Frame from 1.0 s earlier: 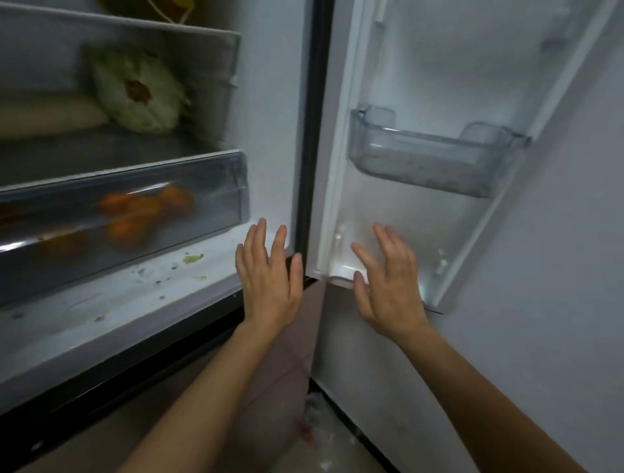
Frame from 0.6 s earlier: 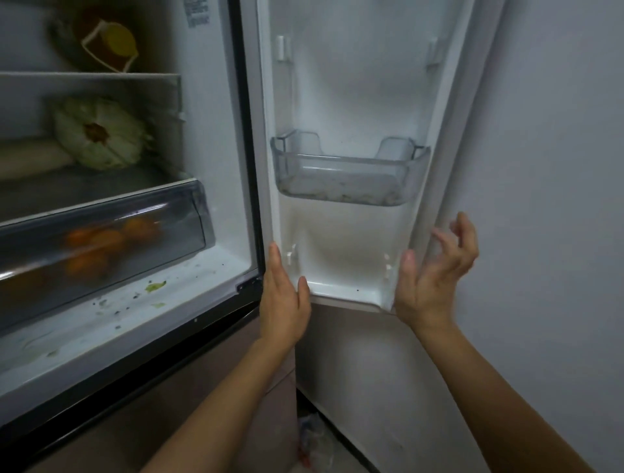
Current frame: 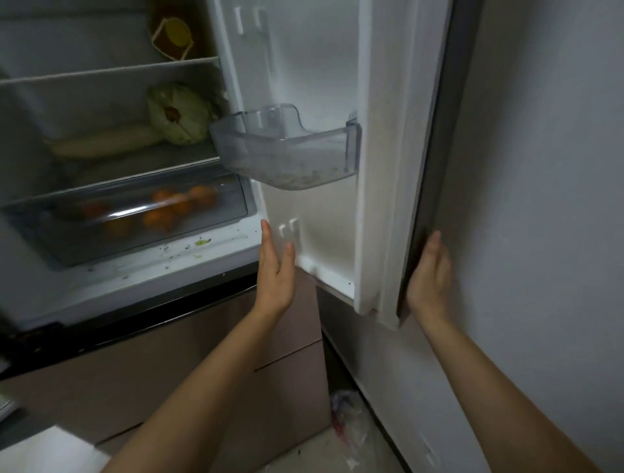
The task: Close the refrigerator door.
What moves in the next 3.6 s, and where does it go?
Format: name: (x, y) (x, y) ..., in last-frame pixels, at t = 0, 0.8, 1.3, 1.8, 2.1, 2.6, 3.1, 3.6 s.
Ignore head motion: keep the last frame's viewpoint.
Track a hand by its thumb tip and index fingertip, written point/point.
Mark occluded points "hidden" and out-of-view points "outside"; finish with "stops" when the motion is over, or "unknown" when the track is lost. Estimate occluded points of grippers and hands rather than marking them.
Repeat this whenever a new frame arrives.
pinkish-brown refrigerator door with one paper sheet and empty bin: (346, 146) (195, 123) (209, 124) (193, 112) stops
left hand: (290, 243)/(265, 222) (124, 264)/(135, 248) (144, 248)/(133, 229) outside unknown
right hand: (435, 235)/(412, 237) (206, 310)/(206, 266) (220, 298)/(198, 255) (119, 270)/(125, 235) outside outside outside/(8, 343) (138, 305)/(120, 274)

